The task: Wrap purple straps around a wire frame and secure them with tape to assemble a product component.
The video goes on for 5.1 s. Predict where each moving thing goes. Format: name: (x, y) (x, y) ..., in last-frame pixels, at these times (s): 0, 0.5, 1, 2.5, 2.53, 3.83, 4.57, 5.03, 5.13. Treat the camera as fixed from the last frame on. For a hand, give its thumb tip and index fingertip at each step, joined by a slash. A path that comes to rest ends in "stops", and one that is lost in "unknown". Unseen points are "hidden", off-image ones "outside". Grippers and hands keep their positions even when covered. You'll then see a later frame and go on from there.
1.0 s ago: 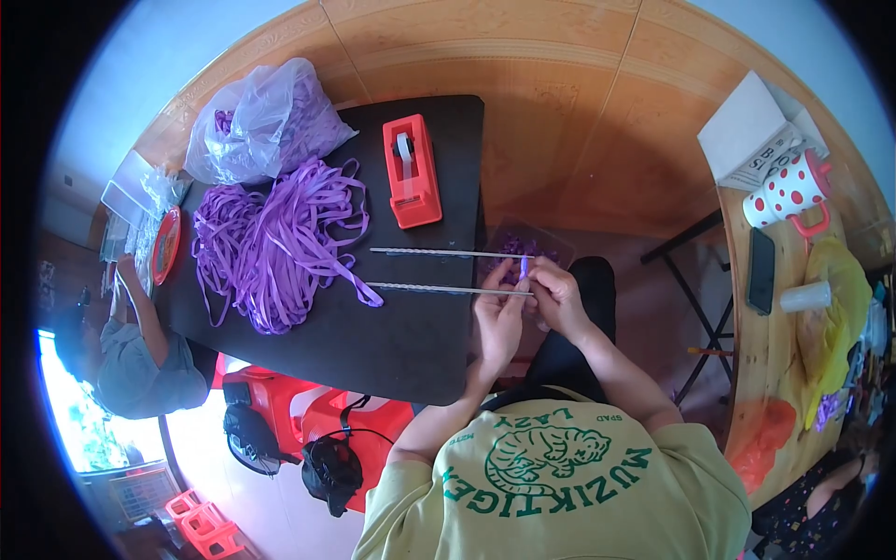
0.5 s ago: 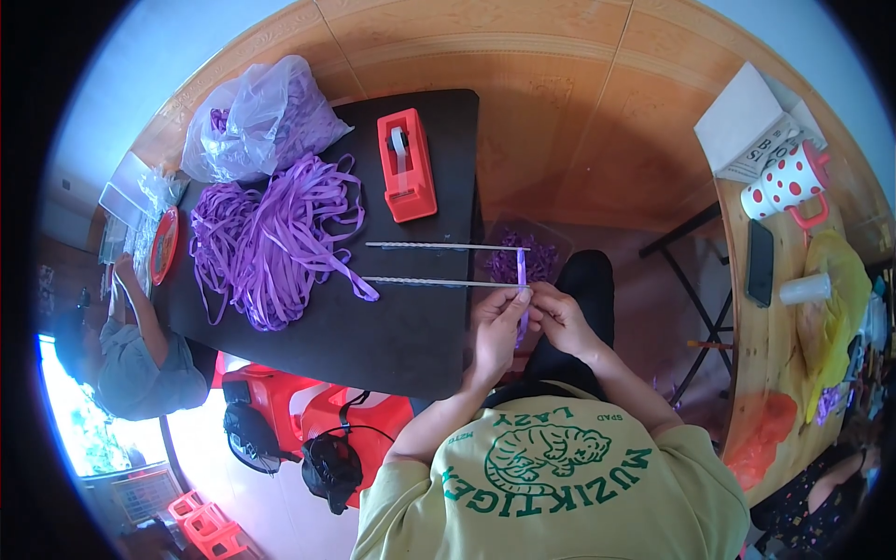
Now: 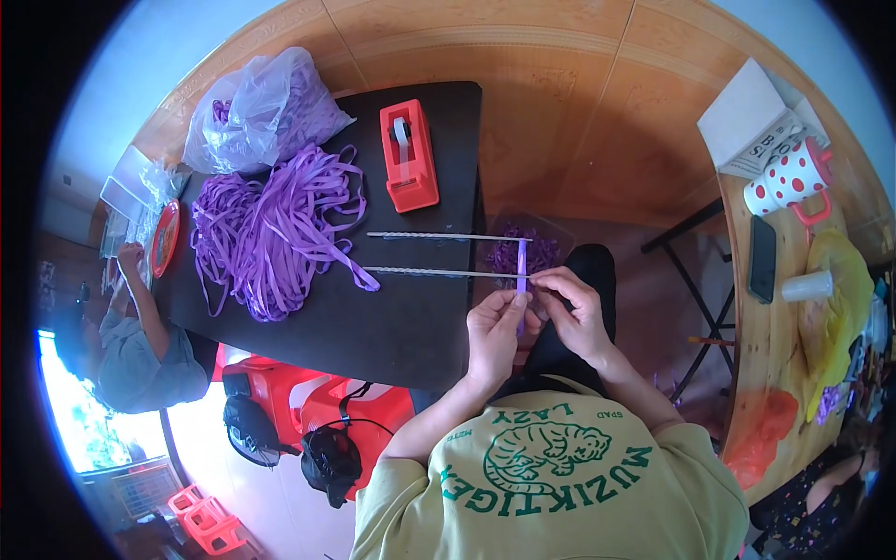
purple strap: (522, 280) (522, 277) (540, 242) (524, 257) stops
left hand: (523, 297)/(533, 298) (522, 303)/(534, 313) (527, 162)/(547, 184) (516, 267)/(510, 246) (515, 261)/(507, 238) (518, 244)/(520, 234) (515, 241)/(517, 228) (515, 257)/(512, 236) (524, 277)/(522, 257)
right hand: (546, 295)/(538, 283) (528, 301)/(525, 284) (521, 260)/(527, 267) (517, 222)/(527, 226) (517, 223)/(527, 227) (550, 233)/(548, 224) (533, 252)/(517, 235) (525, 234)/(516, 231) (524, 235)/(516, 228)

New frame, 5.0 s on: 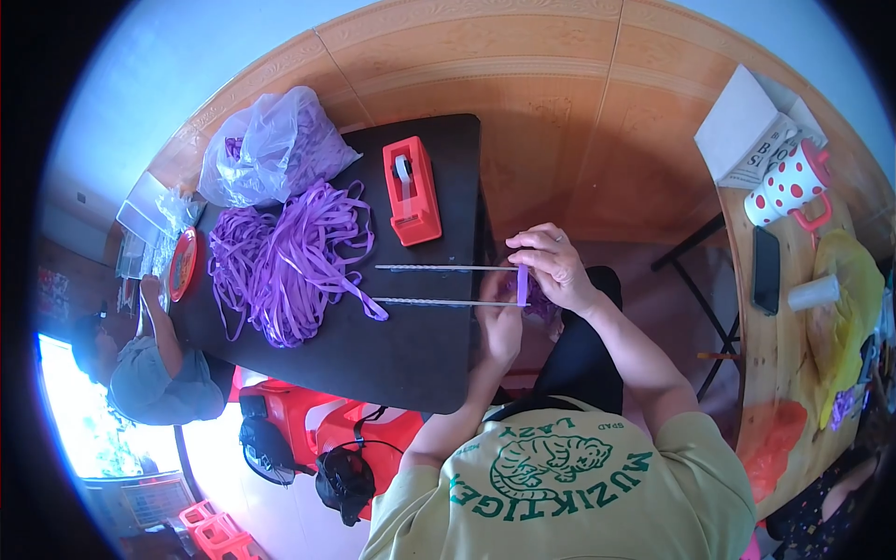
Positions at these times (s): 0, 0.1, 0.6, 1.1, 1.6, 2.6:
left hand: (518, 284)/(515, 264) (527, 303)/(525, 283) (520, 296)/(523, 297) (519, 294)/(521, 297) (520, 295)/(522, 295) (497, 296)/(505, 276)
right hand: (525, 262)/(516, 259) (525, 263)/(517, 256) (528, 266)/(515, 260) (525, 266)/(522, 261) (528, 259)/(526, 254) (529, 287)/(515, 282)

